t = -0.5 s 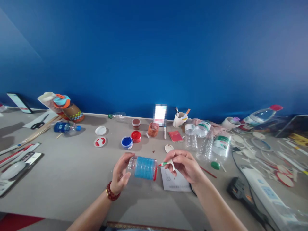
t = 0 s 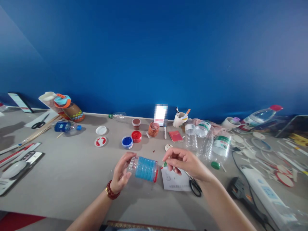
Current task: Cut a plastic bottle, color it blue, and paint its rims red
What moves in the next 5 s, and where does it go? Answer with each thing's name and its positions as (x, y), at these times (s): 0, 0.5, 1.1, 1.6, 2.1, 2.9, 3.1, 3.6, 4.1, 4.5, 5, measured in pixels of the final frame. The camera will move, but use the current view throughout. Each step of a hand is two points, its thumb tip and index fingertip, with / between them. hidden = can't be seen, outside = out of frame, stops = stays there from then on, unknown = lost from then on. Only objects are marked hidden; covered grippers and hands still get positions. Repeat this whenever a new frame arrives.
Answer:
cut plastic bottle, blue with red rim: (144, 168) (145, 171) (145, 171) (145, 172) stops
small white and green paint swab: (165, 165) (161, 168) (161, 169) (161, 169) (162, 165) (163, 166) (163, 169) (162, 171) (162, 171) (163, 171) (164, 167)
left hand: (130, 173)/(134, 156) (131, 174)/(136, 157) (131, 175)/(136, 158) (130, 175)/(137, 158) (130, 176)/(137, 159) (130, 180)/(137, 160) stops
right hand: (166, 160)/(165, 163) (160, 164)/(159, 167) (161, 165)/(159, 168) (161, 165)/(158, 167) (161, 162)/(159, 163) (163, 163)/(160, 164) (163, 164)/(161, 166) (163, 167)/(160, 168) (163, 167)/(160, 168) (164, 167)/(161, 167) (166, 165)/(164, 166)

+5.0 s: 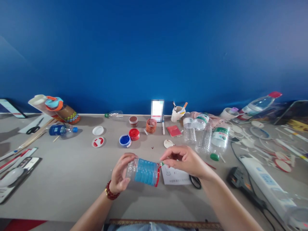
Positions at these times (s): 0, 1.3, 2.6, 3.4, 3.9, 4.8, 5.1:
cut plastic bottle, blue with red rim: (144, 172) (144, 172) (145, 158) (151, 164) (151, 167) (151, 168) (148, 163)
small white and green paint swab: (162, 164) (161, 169) (173, 153) (171, 156) (167, 157) stops
left hand: (129, 181)/(134, 159) (129, 181)/(135, 159) (134, 168)/(133, 155) (137, 170)/(142, 151) (136, 172)/(142, 154) (136, 173)/(142, 154) (135, 171)/(139, 152)
right hand: (164, 162)/(162, 163) (165, 167)/(161, 169) (173, 152)/(176, 154) (172, 153)/(178, 156) (167, 160)/(174, 162) (167, 157)/(175, 160) (172, 154)/(175, 160)

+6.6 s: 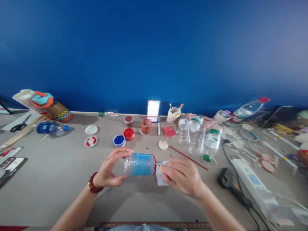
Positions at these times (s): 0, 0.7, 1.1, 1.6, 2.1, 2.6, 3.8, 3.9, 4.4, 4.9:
small white and green paint swab: (159, 164) (159, 164) (158, 163) (158, 165) (158, 164) (157, 161) (157, 170) (157, 167) (156, 167) (156, 165)

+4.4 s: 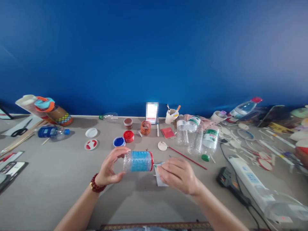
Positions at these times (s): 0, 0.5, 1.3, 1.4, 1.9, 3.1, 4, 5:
cut plastic bottle, blue with red rim: (139, 161) (139, 162) (138, 162) (138, 161) (137, 159) (127, 152) (121, 149) (121, 149)
small white and green paint swab: (156, 166) (156, 164) (155, 162) (155, 163) (154, 170) (161, 155) (165, 145) (163, 146)
left hand: (125, 172)/(127, 153) (125, 172)/(126, 153) (125, 172)/(126, 153) (125, 173)/(126, 153) (124, 170)/(125, 151) (113, 158)/(119, 147) (107, 157)/(114, 146) (108, 156)/(114, 146)
right hand: (162, 171)/(159, 174) (161, 167)/(159, 170) (161, 165)/(159, 169) (160, 166)/(158, 170) (160, 173)/(158, 177) (163, 157)/(165, 160) (168, 148)/(167, 152) (171, 148)/(167, 148)

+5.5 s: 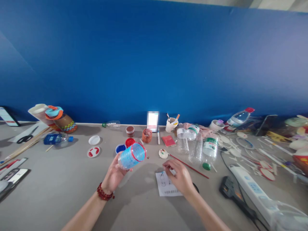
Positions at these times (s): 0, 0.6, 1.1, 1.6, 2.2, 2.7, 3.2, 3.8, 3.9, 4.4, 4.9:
cut plastic bottle, blue with red rim: (132, 156) (139, 157) (141, 159) (144, 160) (146, 164) (145, 167) (145, 167) (146, 163) (146, 162) (145, 155) (145, 154)
left hand: (121, 163)/(124, 154) (131, 165)/(137, 163) (131, 167)/(139, 166) (133, 169)/(142, 166) (142, 179)/(144, 162) (143, 182)/(142, 159) (143, 181)/(143, 159) (142, 173)/(142, 160) (143, 173)/(141, 159) (144, 164)/(140, 153) (139, 170)/(135, 156)
right hand: (167, 166)/(165, 168) (145, 173)/(146, 159) (140, 175)/(146, 155) (141, 176)/(150, 154) unknown

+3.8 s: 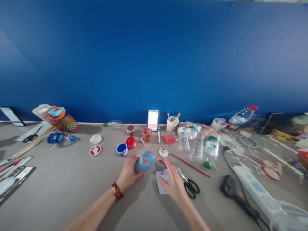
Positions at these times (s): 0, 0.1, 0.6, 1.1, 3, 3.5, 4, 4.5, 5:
cut plastic bottle, blue with red rim: (146, 161) (146, 160) (145, 154) stops
packet of red and green paper squares: (169, 139) (169, 139) (169, 139) (165, 138) (146, 182) (147, 186) (146, 186) (150, 190) (151, 191)
left hand: (143, 172)/(142, 159) (143, 171)/(141, 158) (144, 163)/(140, 152) (139, 169)/(135, 154) unknown
right hand: (160, 175)/(162, 158) (161, 176)/(162, 160) (171, 156)/(168, 148) (167, 138)/(169, 134) (151, 191)/(151, 179) (157, 191)/(152, 191) (161, 194)/(158, 191) (159, 184)/(158, 179) (161, 180)/(159, 176)

